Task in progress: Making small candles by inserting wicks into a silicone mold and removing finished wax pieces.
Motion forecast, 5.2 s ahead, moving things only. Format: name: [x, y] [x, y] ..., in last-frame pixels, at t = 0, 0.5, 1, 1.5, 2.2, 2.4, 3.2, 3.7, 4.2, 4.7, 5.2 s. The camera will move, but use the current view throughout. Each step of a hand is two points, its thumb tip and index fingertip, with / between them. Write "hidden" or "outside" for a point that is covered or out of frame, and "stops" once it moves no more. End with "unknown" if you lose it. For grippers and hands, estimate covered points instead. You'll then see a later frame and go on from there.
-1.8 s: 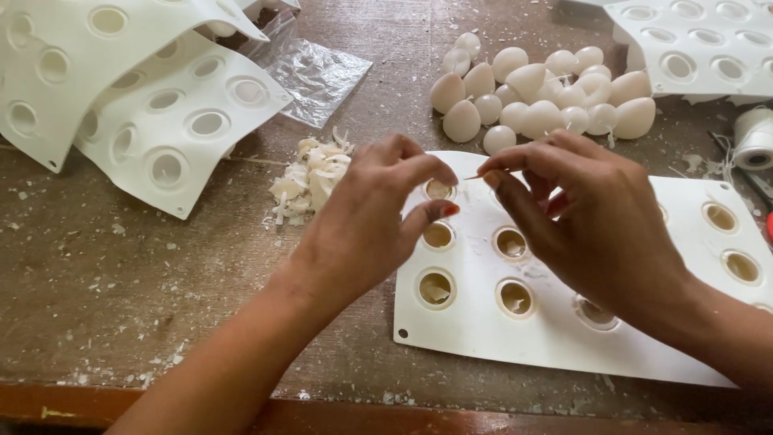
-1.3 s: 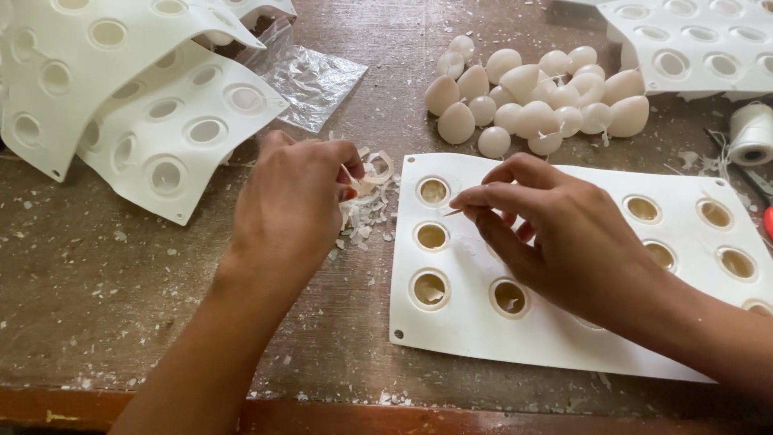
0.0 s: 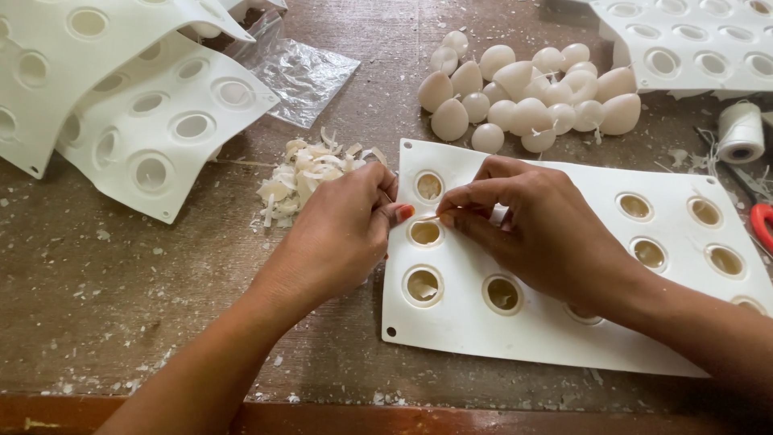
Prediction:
white silicone mold with wax-filled cavities: [574, 257] [575, 258] [578, 255] [576, 253] [571, 260] [573, 260] [538, 259] [565, 253] [556, 249] stops
wooden toothpick: [435, 217] [433, 218] [434, 215] [433, 213] [434, 214] [454, 204] [430, 234] [446, 228] [442, 230] [442, 230] [423, 252]
left hand: [409, 207]/[389, 214] [389, 208]/[388, 213] [384, 206]/[391, 212] [387, 210]/[392, 213] [421, 230]/[421, 212] [424, 226]/[422, 206] [334, 204]/[345, 202] [408, 240]/[387, 249] [396, 227]/[375, 228] [397, 226]/[377, 219] [393, 225]/[377, 213]
right hand: [453, 223]/[438, 207] [448, 221]/[439, 213] [447, 220]/[435, 212] [446, 220]/[434, 212] [448, 219]/[436, 210] [474, 211]/[461, 203] [453, 242]/[443, 233] [462, 240]/[453, 221] [457, 231]/[442, 224] [456, 232]/[442, 211] [442, 247]/[420, 238]

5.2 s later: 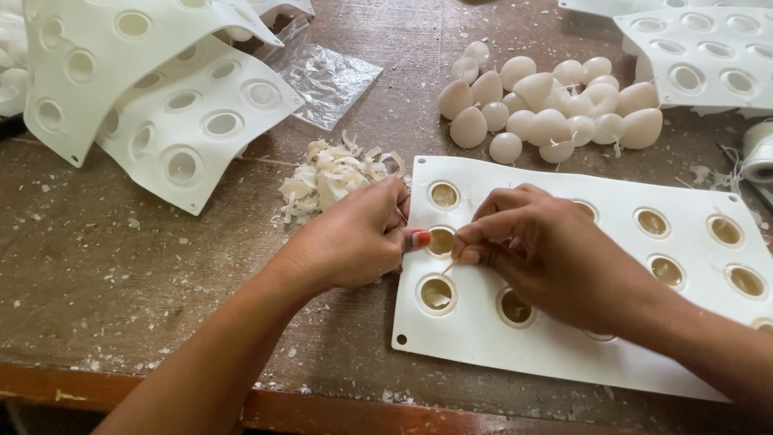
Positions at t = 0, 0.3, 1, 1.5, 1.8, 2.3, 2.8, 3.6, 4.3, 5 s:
wooden toothpick: [453, 265] [473, 236] [471, 246] [470, 240] [464, 248] [459, 251] [457, 256] [469, 247] [485, 230] [465, 255]
left hand: [422, 236]/[405, 223] [430, 235]/[406, 220] [421, 233]/[406, 221] [410, 231]/[400, 213] [437, 232]/[407, 214] [423, 236]/[410, 216] [431, 232]/[405, 220] [428, 221]/[405, 203] [449, 256]/[449, 241] [430, 244]/[415, 205]
right hand: [472, 260]/[450, 250] [496, 237]/[479, 222] [494, 248]/[472, 237] [496, 240]/[477, 228] [483, 243]/[459, 232] [479, 252]/[463, 237] [477, 268]/[465, 243] [495, 263]/[478, 245] [506, 249]/[491, 222] [485, 271]/[468, 251]

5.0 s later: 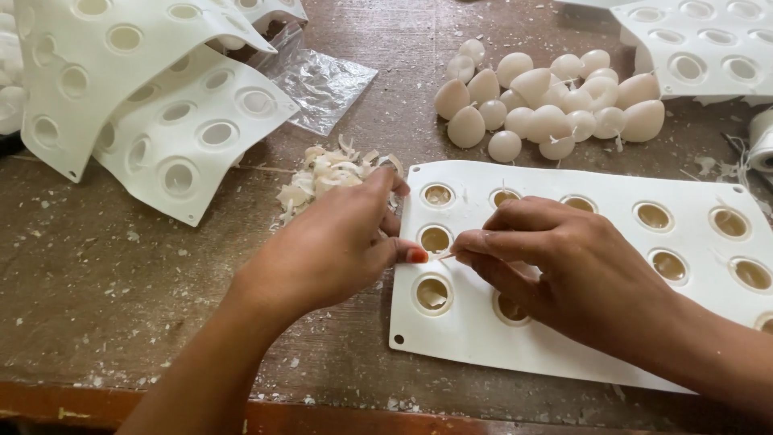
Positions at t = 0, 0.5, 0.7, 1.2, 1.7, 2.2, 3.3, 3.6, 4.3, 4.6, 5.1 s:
wooden toothpick: [451, 255] [443, 253] [441, 253] [432, 250] [435, 253] [461, 253] [433, 256] [437, 251] [446, 254] [442, 255] [445, 248]
left hand: [415, 245]/[401, 207] [429, 251]/[395, 198] [428, 251]/[398, 197] [421, 256]/[399, 194] [409, 258]/[400, 198] [426, 255]/[434, 245] [425, 232]/[398, 196] [421, 227]/[400, 191] [431, 261]/[425, 220] [431, 255]/[421, 231] [420, 245]/[421, 236]
right hand: [471, 270]/[454, 250] [468, 277]/[453, 258] [467, 279]/[451, 256] [453, 270]/[446, 253] [453, 266]/[440, 253] [472, 264]/[465, 258] [438, 286]/[457, 268] [445, 271]/[460, 264] [455, 266]/[465, 262] [449, 267]/[462, 264] [447, 263]/[455, 253]

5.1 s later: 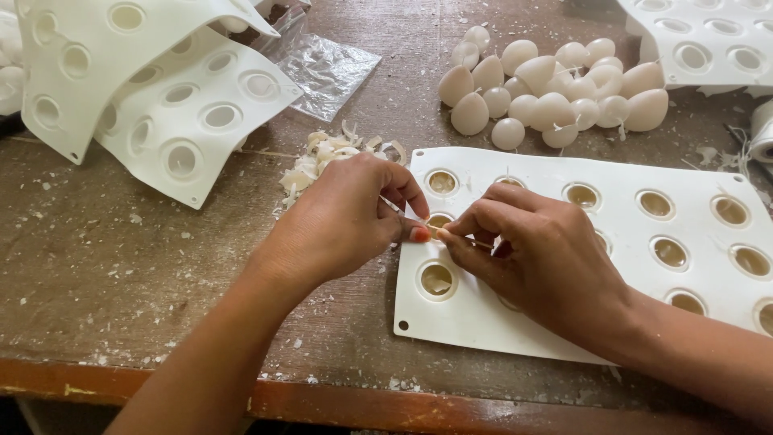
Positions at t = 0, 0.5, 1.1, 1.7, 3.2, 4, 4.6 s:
white silicone mold with wax-filled cavities: [591, 250] [595, 254] [595, 254] [600, 257] [602, 241] [592, 229] [599, 230]
wooden toothpick: [444, 232] [487, 211] [495, 218] [557, 200] [559, 247] [557, 208] [524, 200]
left hand: [419, 229]/[420, 220] [399, 217]/[418, 217] [380, 191]/[379, 171] [482, 225]/[479, 215] [511, 240]/[501, 224] [499, 247]/[481, 193] [489, 225]/[473, 185]
right hand: [446, 246]/[454, 237] [498, 228]/[512, 220] [516, 228]/[519, 219] [573, 205]/[571, 192] [584, 267]/[585, 244] [590, 220]/[572, 198] [543, 214]/[535, 201]

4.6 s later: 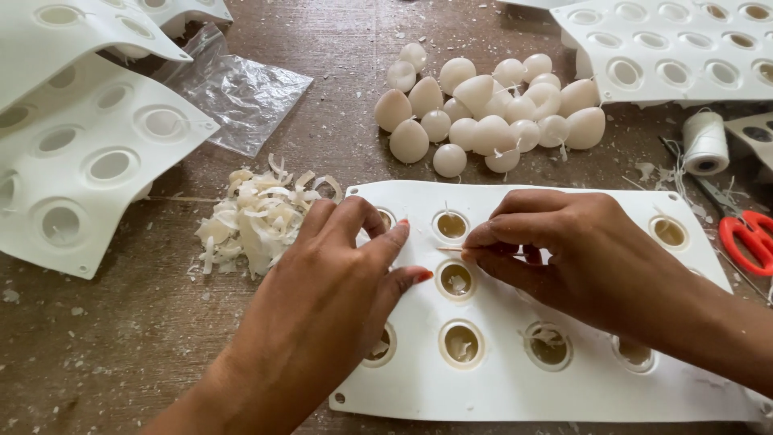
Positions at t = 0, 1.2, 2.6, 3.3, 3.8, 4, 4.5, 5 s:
white silicone mold with wax-filled cavities: [536, 292] [540, 306] [529, 317] [531, 313] [538, 312] [537, 313] [534, 310] [528, 313]
wooden toothpick: [459, 249] [437, 249] [414, 340] [413, 360] [418, 365] [415, 367] [416, 343] [424, 345]
left hand: [419, 285]/[401, 234] [341, 242]/[334, 209] [346, 342]/[335, 240] [354, 335]/[338, 261] [353, 335]/[341, 263] [352, 335]/[339, 265] [351, 341]/[339, 262] [350, 343]/[338, 268]
right hand: [479, 266]/[471, 249] [456, 261]/[445, 248] [464, 358]/[406, 324] [463, 377]/[419, 351] [490, 412]/[446, 359] [478, 422]/[441, 366] [457, 399]/[436, 343] [461, 394]/[446, 344]

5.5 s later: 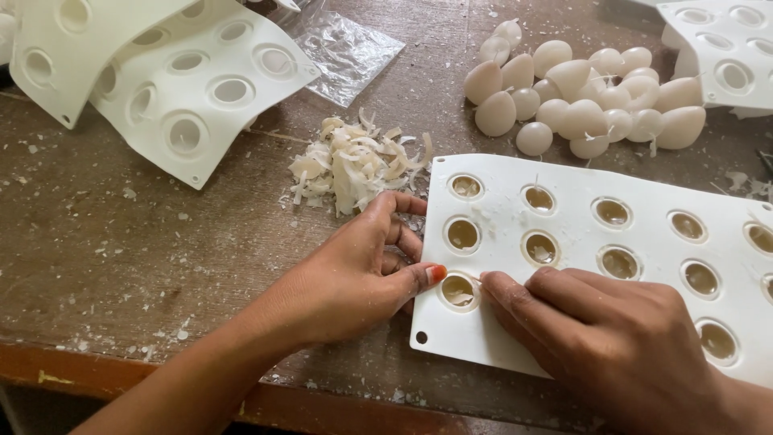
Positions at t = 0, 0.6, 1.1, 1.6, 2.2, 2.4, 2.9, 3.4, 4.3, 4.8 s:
wooden toothpick: [477, 279] [467, 274] [485, 277] [491, 304] [483, 293] [485, 293] [474, 279] [493, 285] [480, 283] [477, 282]
left hand: [441, 270]/[426, 213] [440, 271]/[429, 212] [438, 274]/[426, 207] [446, 279]/[426, 208] [443, 272]/[426, 215] [446, 273]/[427, 217] [444, 274]/[424, 216] [441, 283]/[424, 210] [442, 283]/[427, 208] [451, 287]/[429, 200]
right hand: [519, 315]/[496, 277] [492, 288]/[478, 271] [512, 290]/[504, 279] [520, 329]/[515, 305] [529, 336]/[502, 288] [542, 336]/[505, 291] [505, 313]/[485, 279] [511, 300]/[502, 285] [499, 299]/[482, 280] [507, 298]/[489, 281]

